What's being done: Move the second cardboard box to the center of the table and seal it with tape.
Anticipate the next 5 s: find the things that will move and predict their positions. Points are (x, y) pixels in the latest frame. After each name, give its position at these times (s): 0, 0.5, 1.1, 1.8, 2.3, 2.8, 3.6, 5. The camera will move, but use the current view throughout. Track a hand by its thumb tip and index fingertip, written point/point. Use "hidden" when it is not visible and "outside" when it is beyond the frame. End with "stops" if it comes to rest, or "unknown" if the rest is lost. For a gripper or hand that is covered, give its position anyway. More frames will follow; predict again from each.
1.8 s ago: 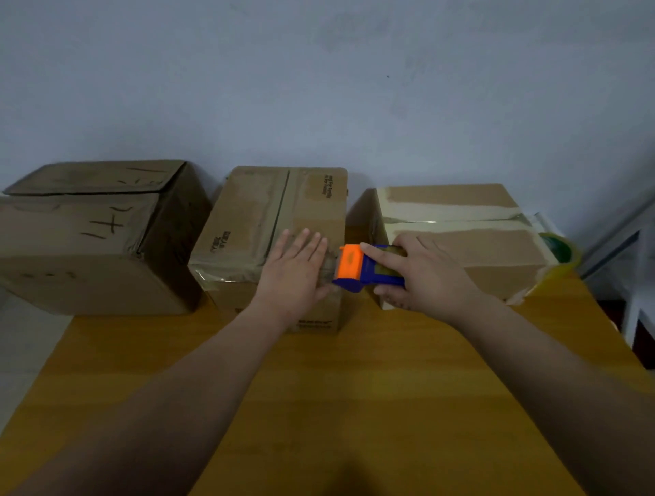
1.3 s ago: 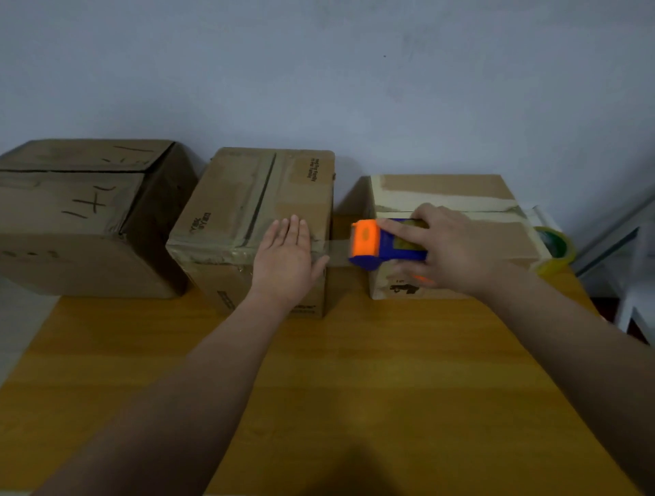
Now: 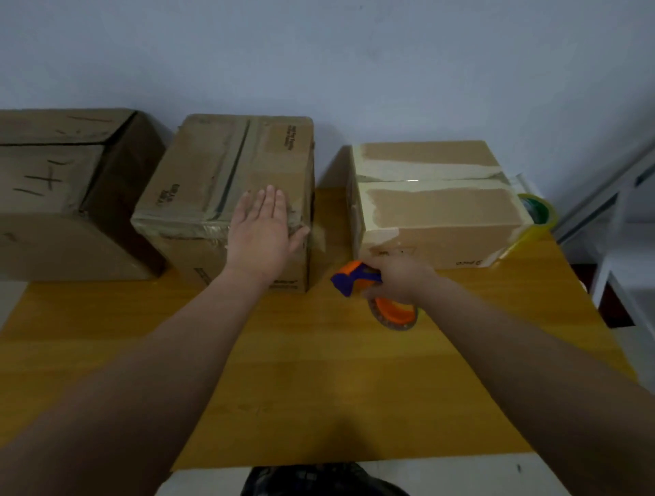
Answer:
brown cardboard box with black print: (231, 196) (235, 197) (231, 196) (232, 194) (230, 196) (232, 196) (229, 196) (200, 196)
orange and blue tape dispenser: (379, 292) (356, 320) stops
left hand: (306, 222)/(277, 185) (308, 224)/(276, 186) (310, 222)/(276, 184) (291, 235)/(279, 182) (282, 232)/(276, 182) (280, 229)/(274, 184) (270, 229)/(275, 184) (142, 194)/(160, 174)
right hand: (360, 294)/(361, 261) (344, 307)/(359, 305) (327, 211)/(320, 230) (308, 236)/(302, 250) (326, 222)/(315, 210) (280, 280)/(302, 241) (279, 238)/(279, 189) (158, 189)/(180, 167)

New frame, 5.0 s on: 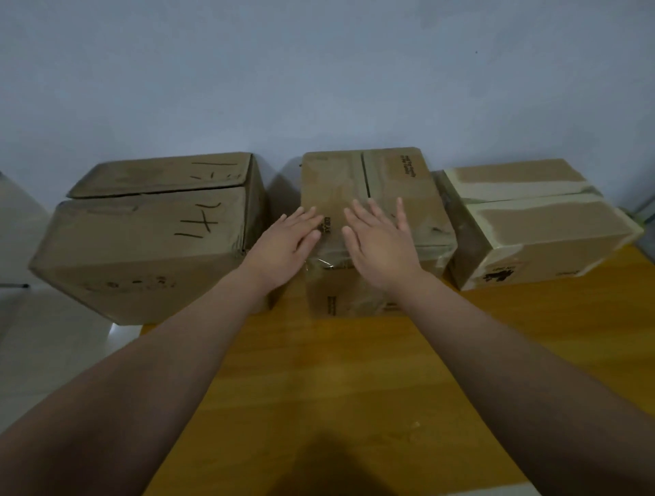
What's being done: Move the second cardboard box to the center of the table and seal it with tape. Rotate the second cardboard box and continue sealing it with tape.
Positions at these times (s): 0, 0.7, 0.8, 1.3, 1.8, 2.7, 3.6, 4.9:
left hand: (318, 229)/(323, 210) (336, 272)/(332, 213) (347, 261)/(334, 211) (411, 238)/(406, 208) (414, 260)/(403, 207) (427, 249)/(414, 209) (392, 300)/(396, 261) (317, 303)/(318, 252)
right hand: (344, 223)/(344, 202) (343, 268)/(357, 217) (354, 256)/(370, 216) (425, 234)/(414, 223) (444, 241)/(439, 211) (454, 220)/(436, 217) (392, 253)/(439, 271) (386, 233)/(446, 256)

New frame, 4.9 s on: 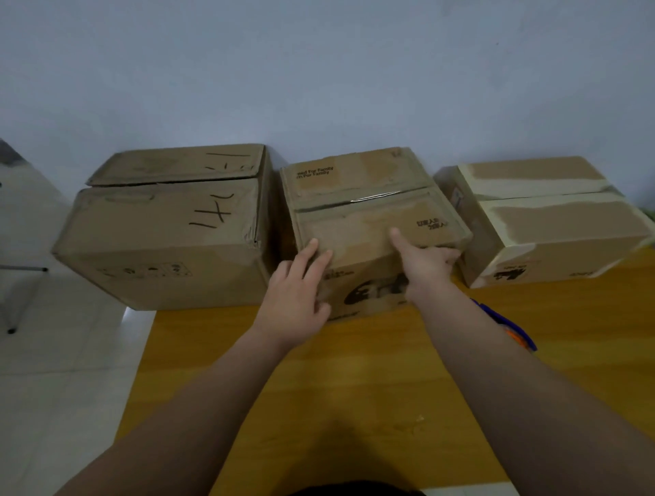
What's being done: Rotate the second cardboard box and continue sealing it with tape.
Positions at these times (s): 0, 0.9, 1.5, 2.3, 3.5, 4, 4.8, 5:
brown cardboard box with black print: (370, 227) (385, 230) (397, 232) stops
orange and blue tape dispenser: (506, 329) (511, 335) (567, 273) (490, 260) (434, 258) (420, 248) stops
left hand: (326, 295)/(329, 244) (467, 278)/(458, 252) (460, 291)/(449, 247) (407, 214)/(414, 232) (298, 235)/(289, 246) (314, 252)/(306, 265) (329, 264)/(328, 289) (313, 265)/(304, 263)
right hand: (397, 227)/(457, 252) (511, 334)/(503, 296) (550, 283)/(554, 251) (461, 250)/(454, 183) (415, 248)/(393, 202) (411, 245)/(389, 205) stops

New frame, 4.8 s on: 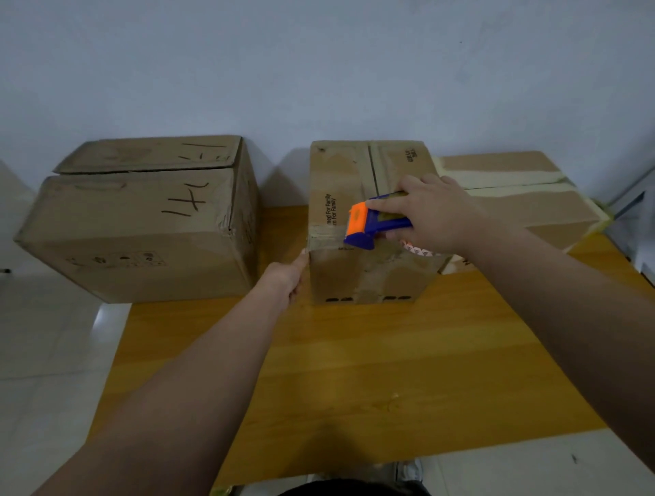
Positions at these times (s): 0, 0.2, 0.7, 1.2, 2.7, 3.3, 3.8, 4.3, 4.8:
brown cardboard box with black print: (374, 221) (374, 221) (374, 221) (372, 224) (373, 220) (378, 221) (375, 216) (378, 212) (388, 213)
orange and blue tape dispenser: (386, 226) (387, 226) (386, 226) (388, 225) (487, 218) (495, 226) (507, 225) (582, 226) (570, 234)
left hand: (306, 249)/(306, 274) (291, 251)/(282, 250) (298, 249)/(302, 245) (322, 252)/(325, 202) (317, 243)/(320, 213) (356, 248)/(340, 206) (437, 241)/(430, 204) (438, 235)/(424, 204) (472, 247)/(474, 197)
right hand: (380, 227)/(362, 190) (380, 228)/(362, 190) (380, 229)/(363, 190) (379, 230)/(363, 190) (470, 232)/(444, 193) (466, 229)/(440, 197) (473, 236)/(451, 195) (555, 240)/(529, 196) (535, 246)/(513, 205)

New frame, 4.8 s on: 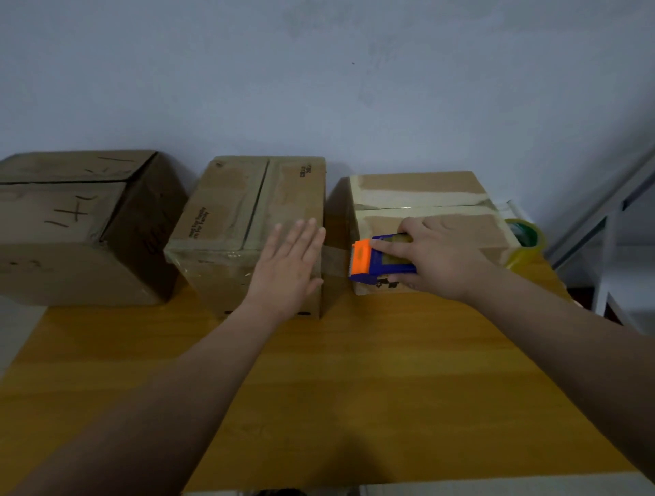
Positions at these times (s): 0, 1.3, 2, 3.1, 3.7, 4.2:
orange and blue tape dispenser: (389, 262) (386, 283) (363, 325) (369, 333) stops
left hand: (328, 270)/(321, 218) (320, 257)/(331, 224) (330, 251)/(328, 222) (294, 257)/(303, 218) (284, 258)/(290, 220) (290, 259)/(291, 222)
right hand: (383, 272)/(366, 228) (366, 285)/(354, 258) (358, 312)/(376, 302) (346, 256)/(344, 263) (324, 263)/(320, 270) (325, 261)/(322, 248)

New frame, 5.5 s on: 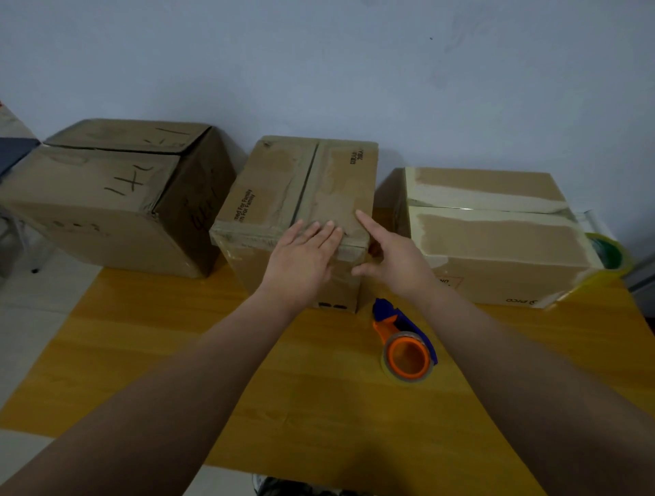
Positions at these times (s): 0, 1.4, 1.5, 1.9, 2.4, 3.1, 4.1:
brown cardboard box with black print: (302, 218) (293, 219) (293, 220) (275, 220) (280, 212) (287, 210) (291, 211)
left hand: (337, 253)/(344, 212) (281, 259)/(290, 218) (259, 259)/(267, 220) (204, 227)/(227, 211) (247, 239)/(267, 206) (304, 222)/(322, 196) (355, 247)/(368, 206)
right hand: (351, 271)/(359, 207) (343, 277)/(351, 240) (343, 279)/(353, 239) (274, 245)/(308, 210) (241, 222)/(279, 208) (321, 224)/(327, 208) (364, 219)/(376, 207)

